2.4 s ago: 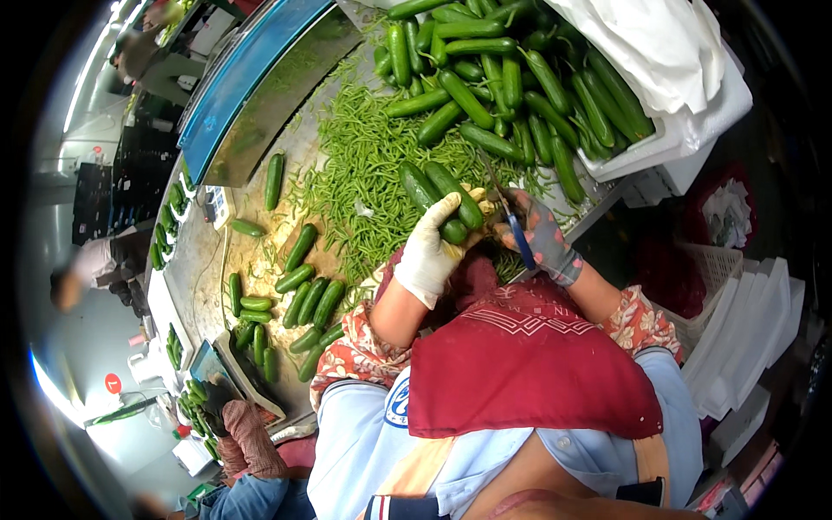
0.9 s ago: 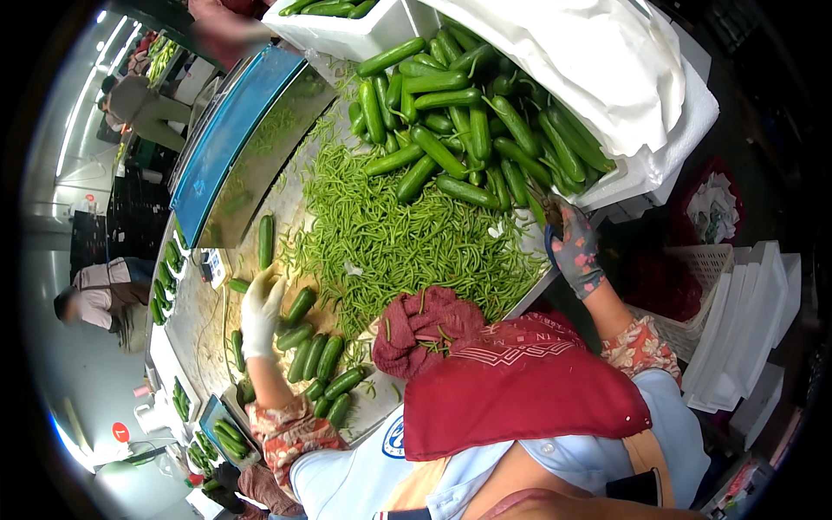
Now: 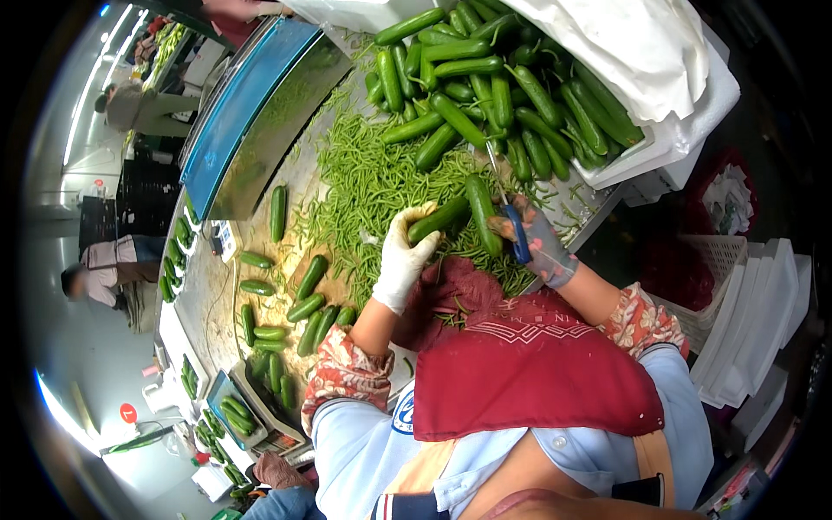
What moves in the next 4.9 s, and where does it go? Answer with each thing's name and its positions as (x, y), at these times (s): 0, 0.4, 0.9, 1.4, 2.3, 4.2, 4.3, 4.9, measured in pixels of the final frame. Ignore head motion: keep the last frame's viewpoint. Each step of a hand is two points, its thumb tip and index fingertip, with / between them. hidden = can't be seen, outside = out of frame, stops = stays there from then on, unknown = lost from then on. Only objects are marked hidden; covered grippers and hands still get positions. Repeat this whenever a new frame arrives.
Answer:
blue-handled scissors: (510, 211) (471, 232) (504, 254) (508, 259) (523, 247) (525, 246) (532, 243) (521, 237)
pair of green cucumbers: (460, 217) (446, 229) (408, 226) (435, 250) hidden hidden hidden hidden
pair of green cucumbers: hidden hidden hidden hidden hidden (439, 59) (443, 53) (460, 197)
left hand: (437, 233)/(426, 211) (456, 241)/(468, 231) (396, 232)/(424, 207) (450, 276)/(443, 248) (430, 175)/(422, 155) (459, 103)/(464, 51) (464, 102)/(470, 55) (461, 220)/(446, 167)
right hand: (516, 212)/(498, 200) (462, 251)/(461, 224) (497, 263)/(491, 248) (515, 264)/(500, 248) (523, 241)/(516, 235) (535, 233)/(516, 242) (553, 225)/(531, 237) (537, 228)/(517, 220)

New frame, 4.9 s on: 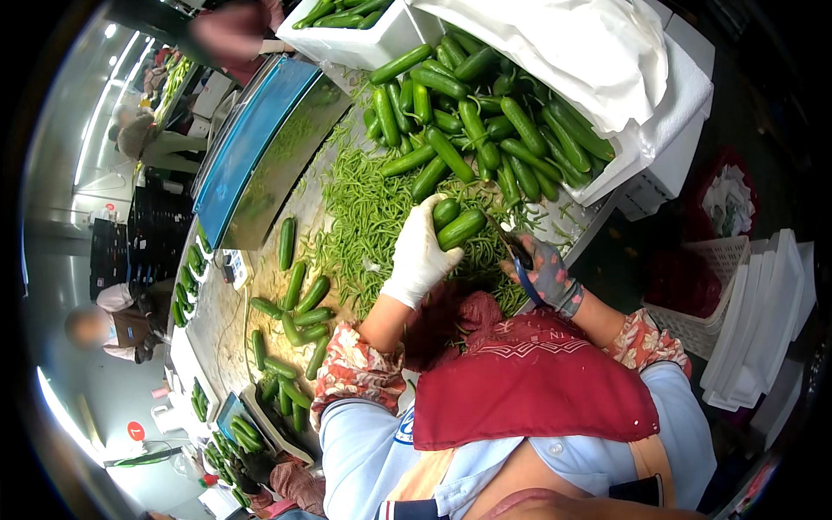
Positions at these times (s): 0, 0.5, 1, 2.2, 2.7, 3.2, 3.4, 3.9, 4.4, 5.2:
blue-handled scissors: (515, 257) (511, 266) (513, 266) (502, 262) (498, 253) (488, 253) (497, 263) (485, 265) (481, 272) (531, 259)
pair of green cucumbers: (454, 222) (430, 274) hidden hidden hidden hidden hidden hidden hidden hidden
pair of green cucumbers: (420, 169) (420, 169) (420, 169) (453, 264) (427, 242) (451, 255) (446, 253) (444, 255) (324, 305) hidden
left hand: (456, 244)/(440, 195) (429, 295)/(417, 250) (414, 202)/(386, 168) (458, 294)/(443, 237) (397, 219)/(442, 213) (423, 233)/(459, 229) (411, 235)/(449, 230) (417, 239)/(448, 232) (299, 304)/(319, 281) (468, 175)/(481, 152)
right hand: (530, 248)/(511, 242) (524, 271)/(502, 258) (517, 257)/(510, 262) (509, 277)/(494, 244) (512, 270)/(502, 234) (496, 265)/(485, 232) (486, 270)/(482, 244) (475, 277)/(471, 249) (489, 284)/(474, 257) (545, 250)/(536, 257)

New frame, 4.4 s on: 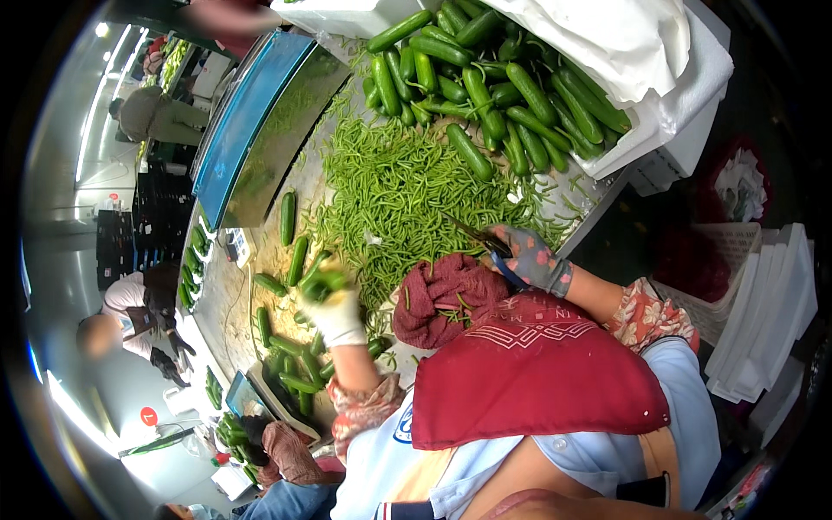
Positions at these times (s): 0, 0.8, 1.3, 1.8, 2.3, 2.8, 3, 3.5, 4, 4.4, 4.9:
blue-handled scissors: (486, 247) (538, 234) (537, 230) (516, 226) (505, 216) (501, 217) (501, 219) (500, 236) (483, 245) (494, 212) (487, 218)
pair of green cucumbers: (476, 133) (483, 128) (480, 135) (461, 208) (464, 235) (465, 241) (459, 240) (407, 220) (420, 216) (427, 235) (439, 243)
left hand: (299, 282)/(319, 257) (473, 144)/(486, 120) (475, 145)/(490, 104) (461, 218)/(464, 174) (466, 243)/(464, 198) (469, 244)/(466, 203) (459, 241)/(456, 203) (371, 205)/(399, 189) (387, 207)/(414, 193) (392, 219)/(419, 202) (408, 221)/(437, 208)
right hand: (495, 260)/(478, 230) (554, 225)/(545, 232) (559, 235)/(533, 222) (522, 236)/(513, 207) (488, 242)/(478, 216) (484, 245)/(477, 222) (493, 251)/(477, 216) (511, 247)/(498, 212) (487, 255)/(478, 224) (506, 197)/(471, 196) (522, 243)/(462, 221)

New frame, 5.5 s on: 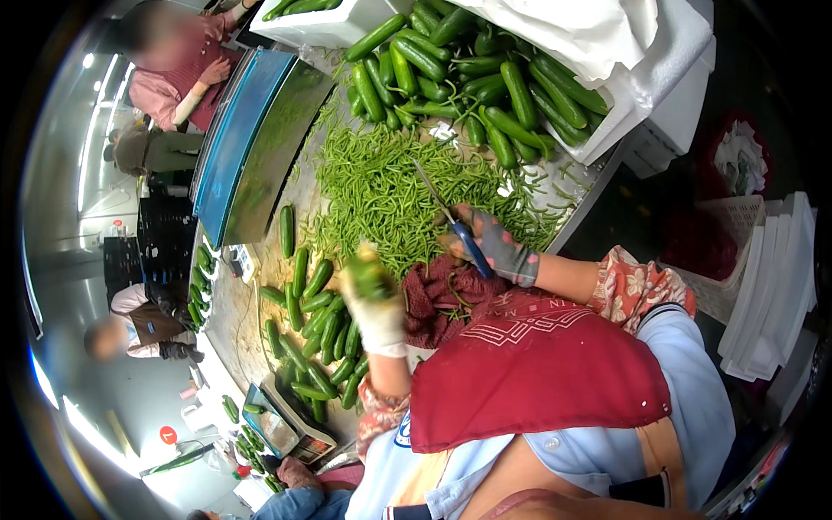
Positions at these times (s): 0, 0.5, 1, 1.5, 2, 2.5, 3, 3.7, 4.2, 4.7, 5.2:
blue-handled scissors: (455, 224) (557, 200) (559, 216) (506, 202) (508, 213) (501, 228) (485, 240) (469, 241) (463, 238) (462, 241) (487, 276)
pair of green cucumbers: (508, 135) (508, 135) (519, 130) (474, 222) (478, 246) (398, 251) (416, 245) (415, 241) (425, 240) (422, 242) (370, 255)
left hand: (338, 275)/(351, 255) (474, 181)/(465, 133) (500, 133)/(512, 125) (466, 239)/(465, 213) (478, 259)/(474, 225) (399, 240)/(392, 217) (379, 239)/(396, 214) (377, 226)/(389, 215) (392, 222)/(404, 223) (385, 222)/(404, 212) (339, 253)/(347, 252)
right hand: (469, 222)/(448, 225) (571, 188)/(559, 189) (572, 208)/(559, 215) (519, 178)/(488, 184) (508, 202)/(487, 204) (510, 211)/(487, 216) (481, 248)/(475, 217) (456, 263)/(445, 233) (451, 260)/(443, 242) (455, 260)/(444, 245) (485, 281)/(473, 257)

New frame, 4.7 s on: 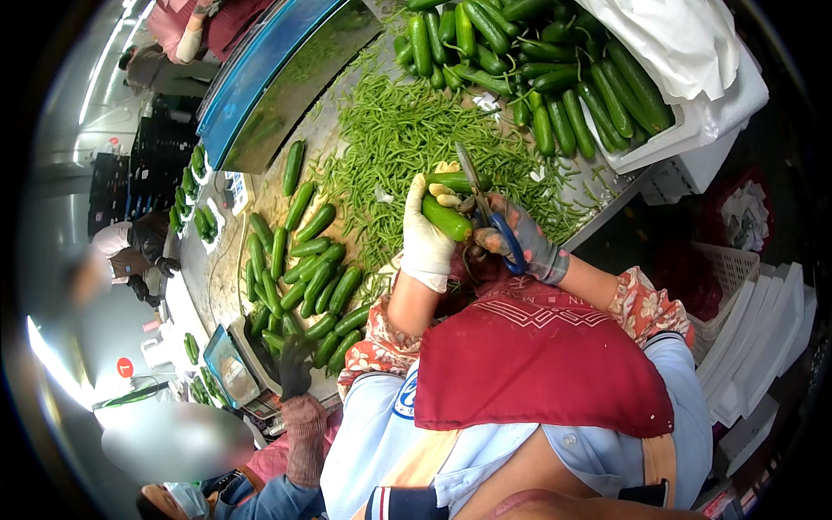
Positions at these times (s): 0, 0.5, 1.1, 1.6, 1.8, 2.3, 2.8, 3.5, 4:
blue-handled scissors: (490, 212) (502, 255) (445, 263) (481, 242) (478, 240) (492, 229) (478, 245) (492, 237) (494, 231)
pair of green cucumbers: (447, 203) (388, 204) (405, 202) (405, 202) (417, 205) (380, 209) hidden hidden hidden
bunch of three green cucumbers: hidden hidden hidden hidden hidden hidden (439, 36) (439, 58) (443, 67)
maroon cloth rag: (473, 276) (453, 269) (446, 269) (446, 257) (454, 245) stops
left hand: (414, 174)/(436, 168) (354, 196)/(363, 196) (370, 190)/(385, 174) (417, 199)/(399, 168) (423, 207)/(409, 170) (384, 214)/(369, 179) (381, 134)/(355, 102) (446, 59)/(431, 45) (462, 59)/(460, 56)
right hand: (479, 229)/(470, 212) (500, 259)/(492, 232) (451, 275)/(426, 253) (482, 251)/(476, 223) (478, 254)/(476, 225) (486, 238)/(486, 207) (488, 247)/(478, 220) (493, 245)/(480, 220) (502, 238)/(482, 210)

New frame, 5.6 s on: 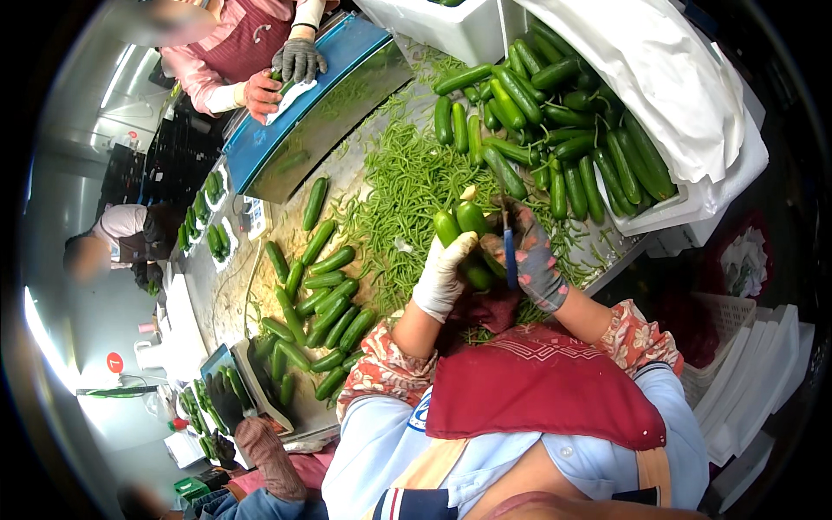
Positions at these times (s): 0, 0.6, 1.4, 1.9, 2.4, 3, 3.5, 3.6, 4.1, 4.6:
blue-handled scissors: (508, 237) (510, 239) (522, 261) (530, 261) (534, 231) (535, 228) (518, 268) (508, 260) (502, 268) (526, 271)
bunch of three green cucumbers: (469, 243) (473, 250) (457, 234) (465, 244) (500, 279) (463, 254) (433, 241) (440, 244) (439, 235) (287, 291)
left hand: (471, 236)/(474, 199) (485, 282)/(495, 232) (472, 249)/(464, 209) (477, 249)/(479, 222) (496, 288)/(505, 269) (476, 273)/(478, 238) (395, 230)/(414, 207) (402, 231)/(422, 209) (402, 225)/(423, 207) (293, 280)/(275, 273)
right hand: (506, 233)/(493, 203) (510, 244)/(502, 205) (537, 248)/(512, 255) (531, 275)/(520, 242) (554, 255)/(521, 231) (539, 237)/(521, 221) (515, 273)/(515, 240) (514, 268)/(512, 235) (503, 278)/(503, 245) (520, 277)/(518, 255)

